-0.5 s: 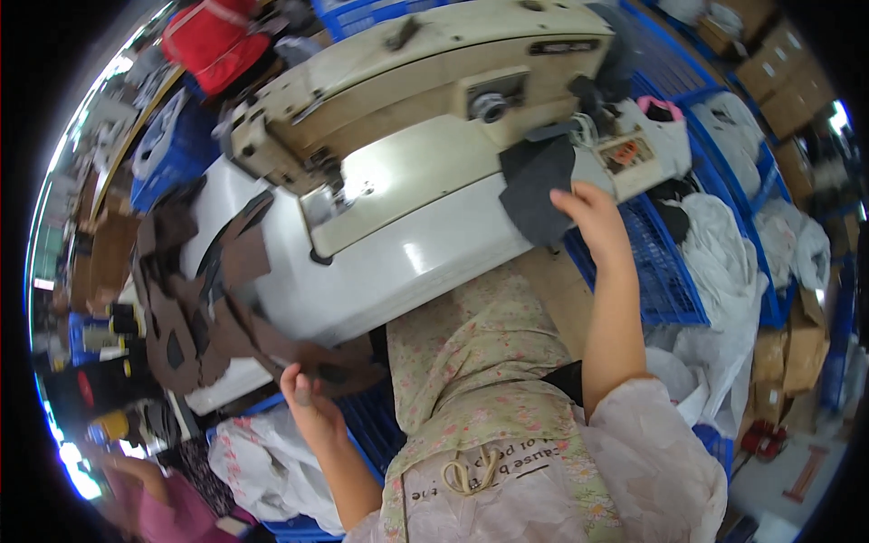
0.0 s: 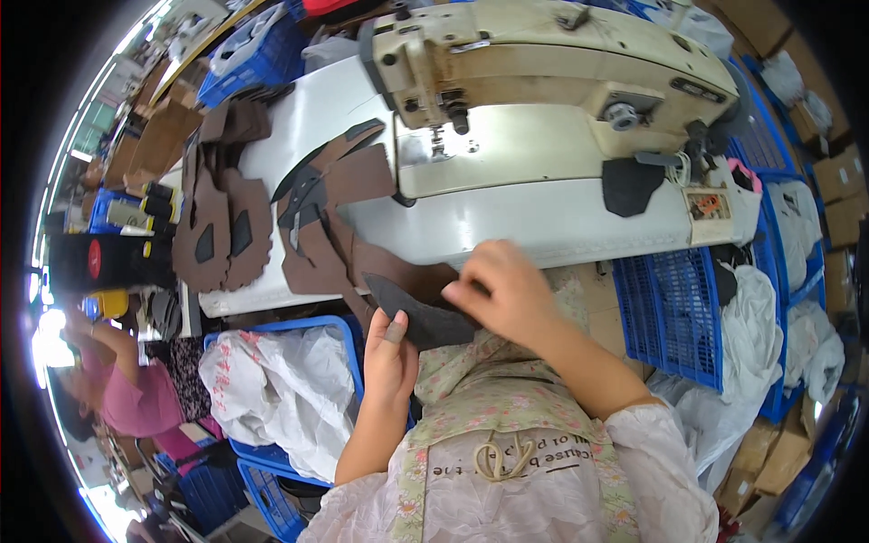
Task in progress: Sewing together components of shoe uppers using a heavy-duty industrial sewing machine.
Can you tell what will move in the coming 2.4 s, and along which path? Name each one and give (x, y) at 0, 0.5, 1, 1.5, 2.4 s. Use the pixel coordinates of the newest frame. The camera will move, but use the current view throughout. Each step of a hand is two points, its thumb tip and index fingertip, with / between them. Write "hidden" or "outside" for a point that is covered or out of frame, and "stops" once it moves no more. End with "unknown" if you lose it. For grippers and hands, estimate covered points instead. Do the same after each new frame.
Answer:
dark gray fabric patch: (418, 315) (473, 271) (396, 208) (403, 209) (415, 193)
brown leather shoe upper: (369, 261) (418, 216) (434, 228) (436, 231) (435, 240)
left hand: (404, 315)/(408, 293) (448, 263)/(459, 239) (387, 195)/(384, 171) (400, 196)/(407, 170) (399, 204)/(420, 173)
right hand: (454, 292)/(476, 285) (507, 187)/(494, 157) (501, 172)/(483, 152) (460, 218)/(469, 173) (461, 220)/(464, 175)

